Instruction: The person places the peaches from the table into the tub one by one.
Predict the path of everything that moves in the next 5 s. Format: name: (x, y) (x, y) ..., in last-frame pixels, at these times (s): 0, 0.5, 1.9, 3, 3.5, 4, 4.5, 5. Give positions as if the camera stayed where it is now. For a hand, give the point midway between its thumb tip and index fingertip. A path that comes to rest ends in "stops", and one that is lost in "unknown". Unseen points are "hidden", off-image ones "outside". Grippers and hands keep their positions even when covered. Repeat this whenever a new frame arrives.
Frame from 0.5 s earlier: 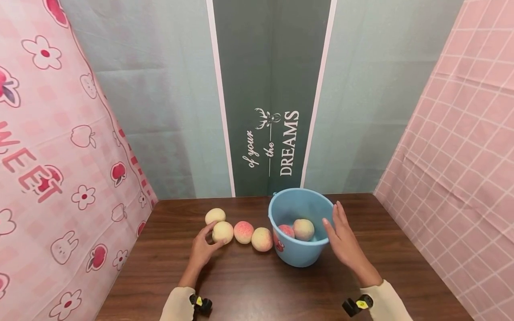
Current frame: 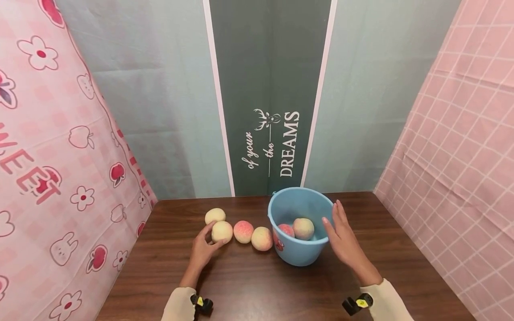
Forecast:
pale yellow peach with pink blush: (222, 232) (222, 232) (222, 233) (223, 229) (225, 226) (228, 223) (232, 219) (235, 216)
left hand: (224, 233) (223, 233) (224, 234) (225, 230) (227, 227) (229, 224) (233, 220) (236, 217)

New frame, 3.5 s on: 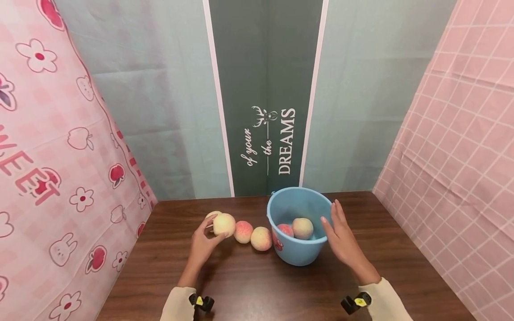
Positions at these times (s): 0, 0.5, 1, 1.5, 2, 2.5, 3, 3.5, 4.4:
pale yellow peach with pink blush: (224, 226) (227, 222) (231, 218) (234, 215) (238, 214) (243, 213) (249, 212) (254, 211) (260, 211)
left hand: (226, 227) (228, 223) (232, 219) (235, 216) (240, 215) (245, 213) (250, 212) (255, 212) (262, 211)

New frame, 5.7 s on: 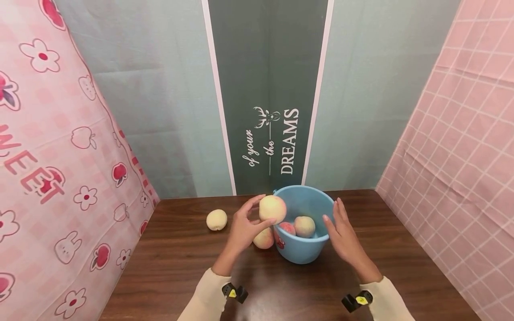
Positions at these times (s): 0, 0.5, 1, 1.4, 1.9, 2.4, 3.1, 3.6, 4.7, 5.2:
pale yellow peach with pink blush: (272, 210) (275, 210) (279, 211) (283, 212) (291, 212) (295, 213) (303, 238) stops
left hand: (274, 210) (278, 210) (283, 211) (287, 212) (296, 213) (302, 214) (302, 215) (296, 213) (271, 216) (260, 215)

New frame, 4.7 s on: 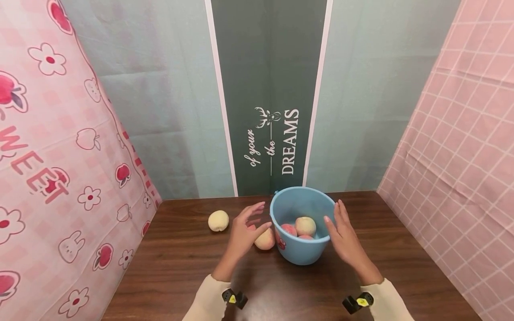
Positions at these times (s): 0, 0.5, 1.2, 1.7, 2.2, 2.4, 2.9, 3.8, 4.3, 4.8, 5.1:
left hand: (273, 215) (262, 215) (250, 213) (241, 214) (233, 214) (230, 214) (222, 216) (218, 220) stops

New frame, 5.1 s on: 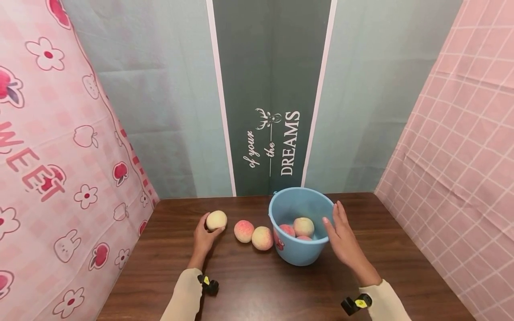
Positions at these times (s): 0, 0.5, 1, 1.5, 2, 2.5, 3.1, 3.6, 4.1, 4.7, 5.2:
pale yellow peach: (216, 221) (217, 222) (219, 220) (223, 215) (230, 210) (236, 208) (248, 212) (256, 212) (264, 212) (271, 214) (277, 215)
left hand: (219, 223) (220, 224) (222, 221) (227, 215) (233, 211) (240, 209) (252, 212) (261, 213) (268, 213) (277, 214) (282, 215)

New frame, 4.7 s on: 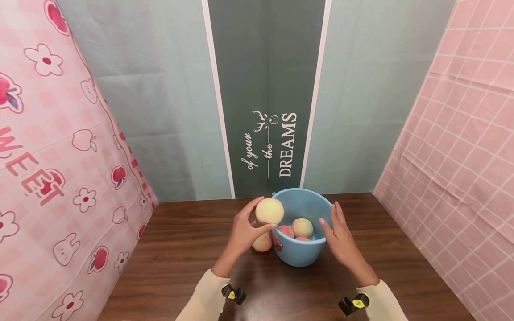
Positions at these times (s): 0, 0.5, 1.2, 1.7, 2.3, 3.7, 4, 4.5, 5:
pale yellow peach: (269, 212) (275, 213) (279, 215) (283, 216) (286, 215) (312, 231) stops
left hand: (274, 213) (279, 214) (285, 216) (289, 216) (292, 216) (280, 216) (274, 215) (263, 215) (252, 220)

